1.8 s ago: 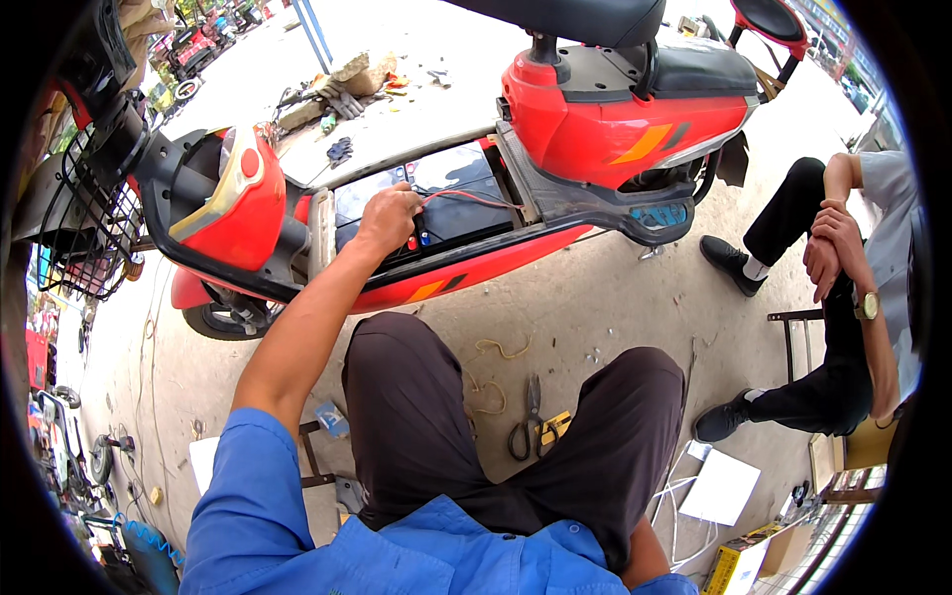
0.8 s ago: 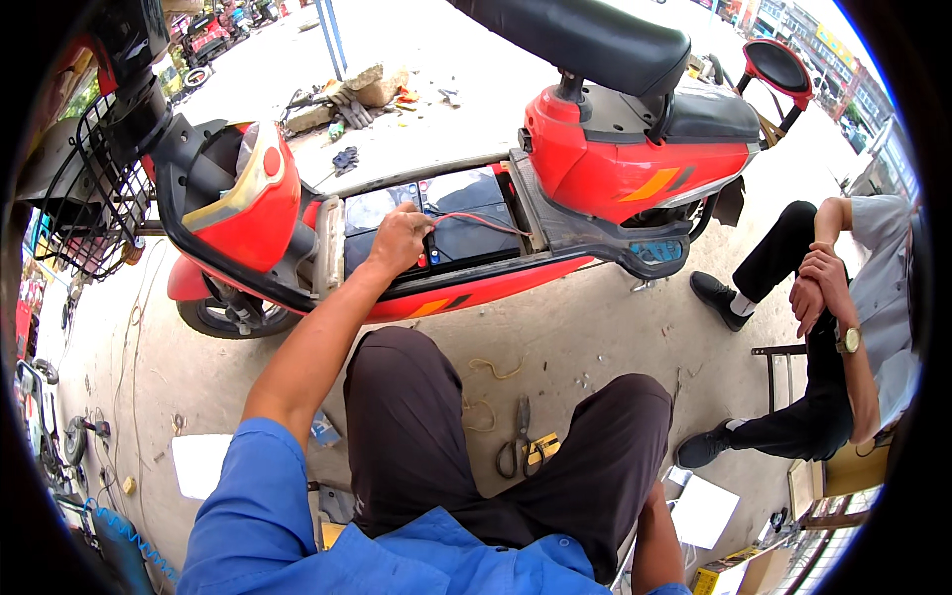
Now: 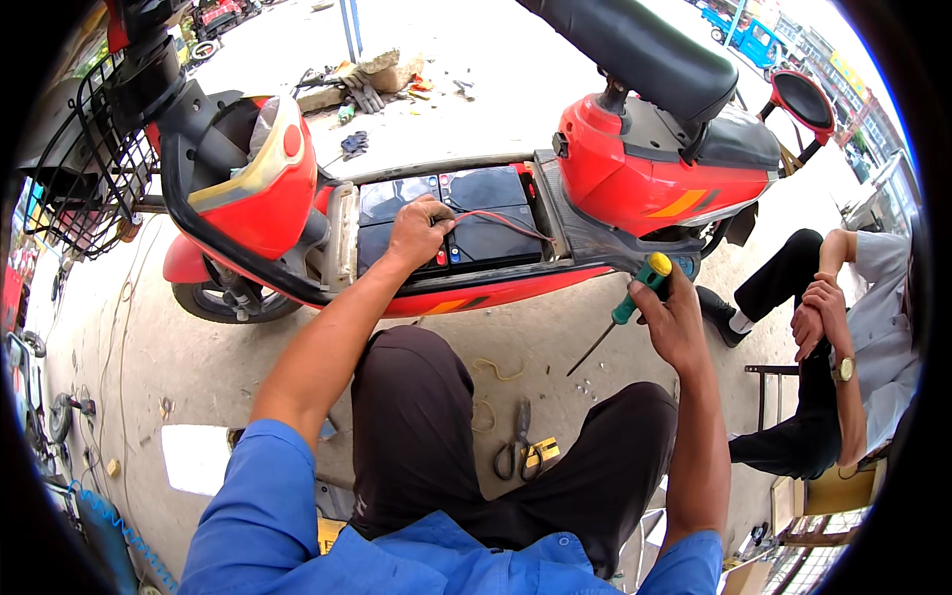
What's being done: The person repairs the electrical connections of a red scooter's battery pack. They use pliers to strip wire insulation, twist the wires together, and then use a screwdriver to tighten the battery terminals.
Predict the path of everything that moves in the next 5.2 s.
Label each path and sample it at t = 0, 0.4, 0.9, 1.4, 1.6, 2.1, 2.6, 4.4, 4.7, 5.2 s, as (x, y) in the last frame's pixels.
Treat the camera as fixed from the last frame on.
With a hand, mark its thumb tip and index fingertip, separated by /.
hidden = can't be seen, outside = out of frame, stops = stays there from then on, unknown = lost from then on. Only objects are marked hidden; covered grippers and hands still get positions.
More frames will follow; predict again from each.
green and yellow screwdriver: (628, 306) (582, 190) (547, 203) (495, 151) (473, 151) (462, 155) (443, 157) (445, 145) (443, 150) (442, 128)
right hand: (637, 283)/(646, 282) (591, 161)/(602, 158) (543, 172)/(566, 170) (498, 121)/(527, 112) (470, 128)/(499, 115) (460, 135)/(483, 119) (443, 146)/(448, 111) (432, 117)/(431, 68) (430, 127)/(434, 78) (425, 125)/(428, 76)

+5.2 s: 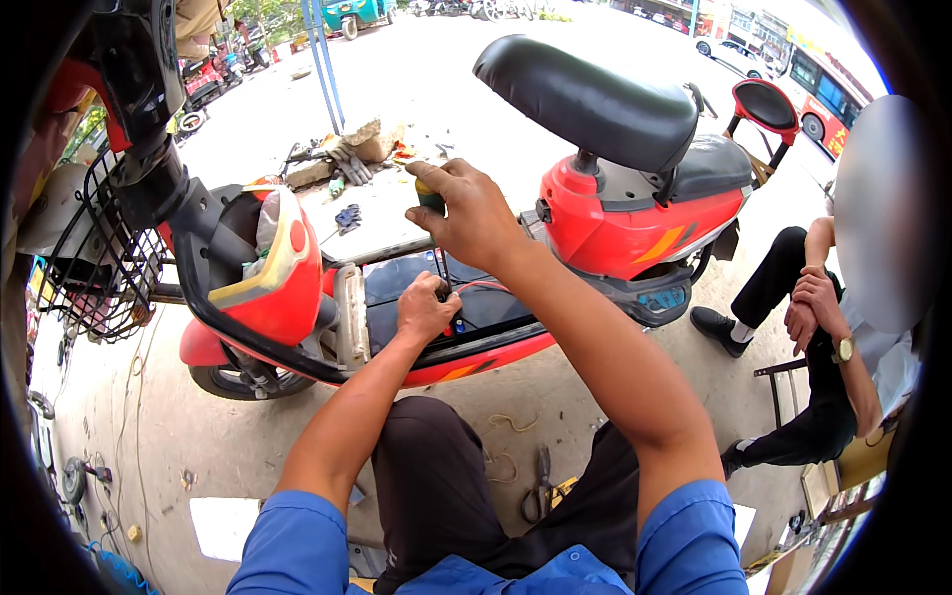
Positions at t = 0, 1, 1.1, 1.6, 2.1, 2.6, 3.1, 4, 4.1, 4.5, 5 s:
green and yellow screwdriver: (434, 213) (436, 235) (437, 209) (440, 232) (439, 233) (441, 228) (441, 205) (437, 231) (436, 232) (434, 232) (428, 208)

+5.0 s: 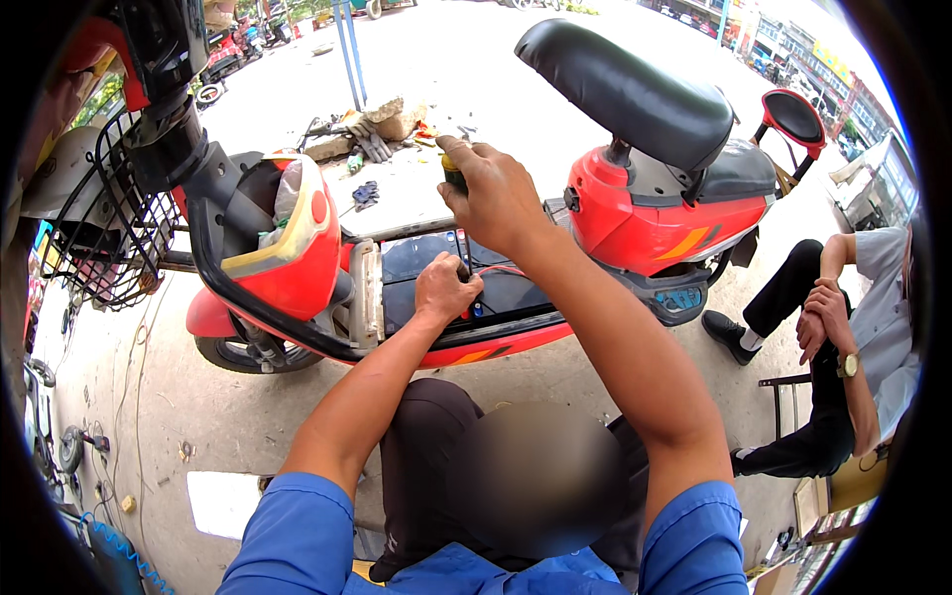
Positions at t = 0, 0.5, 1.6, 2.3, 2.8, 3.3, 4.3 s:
green and yellow screwdriver: (457, 187) (455, 186) (459, 216) stops

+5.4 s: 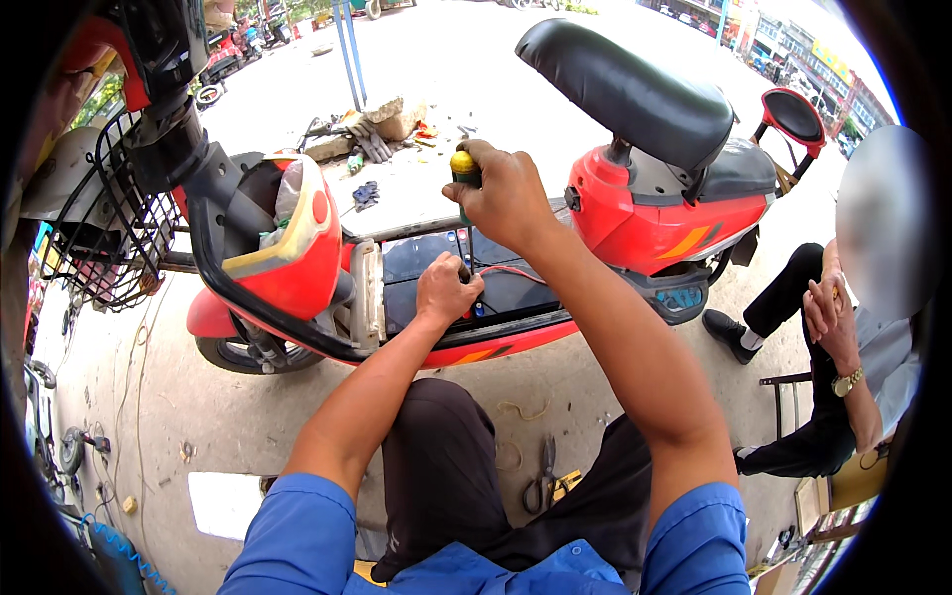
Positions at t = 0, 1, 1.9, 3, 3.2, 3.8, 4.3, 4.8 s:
green and yellow screwdriver: (466, 214) (452, 184) (454, 182) (449, 183) stops
red and black battery cable: (512, 269) (499, 267) (487, 268) stops
right hand: (454, 191)/(460, 152) (441, 189)/(444, 150) (446, 187)/(448, 145) (442, 190)/(446, 149) (441, 190)/(444, 150) stops

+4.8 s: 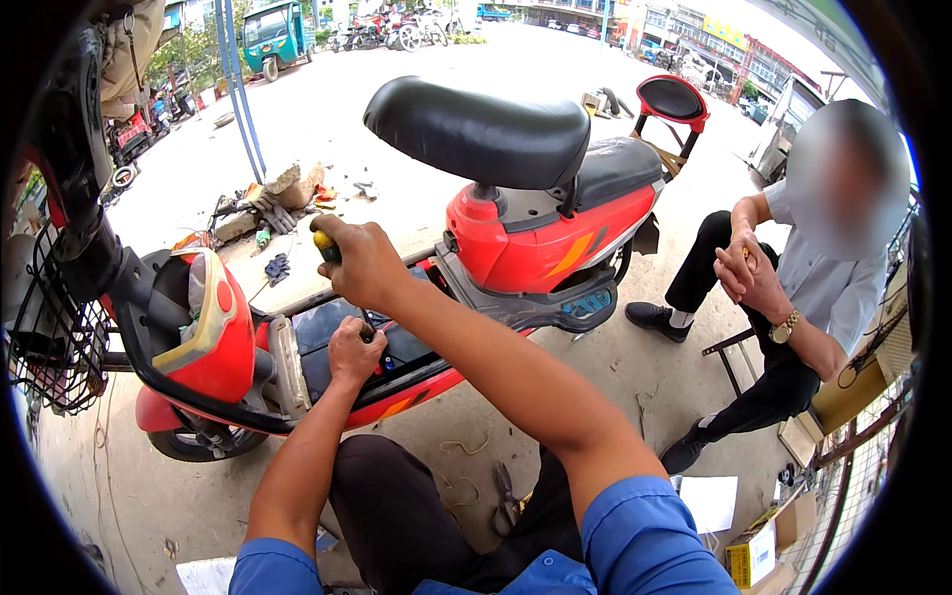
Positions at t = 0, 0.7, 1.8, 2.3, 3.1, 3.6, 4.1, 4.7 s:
green and yellow screwdriver: (330, 254) (334, 249) (332, 250) (331, 252) (326, 251) (323, 256) (339, 241) (334, 235)
right hand: (324, 265)/(320, 223) (326, 265)/(331, 225) (325, 263)/(333, 226) (323, 266)/(330, 225) (325, 262)/(326, 231) (317, 263)/(325, 239) (307, 236)/(327, 247) (314, 231)/(327, 242)

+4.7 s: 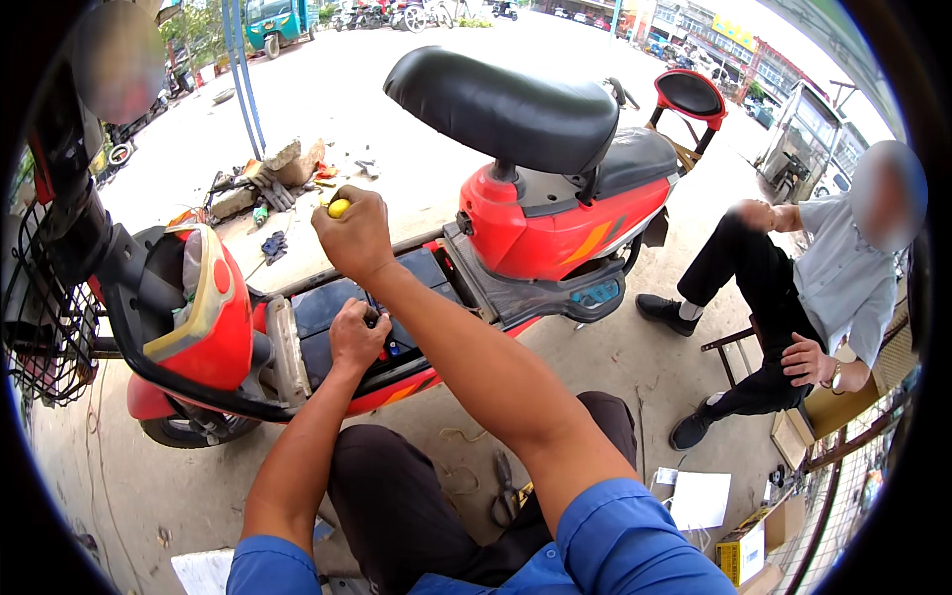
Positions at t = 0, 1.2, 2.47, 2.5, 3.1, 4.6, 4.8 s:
green and yellow screwdriver: (341, 213) (343, 212) (351, 209) (352, 209) (358, 205) (363, 252) (355, 207)
red and black battery cable: (382, 312) (380, 313) (381, 316) (381, 316) (404, 306) (409, 303) (397, 306)

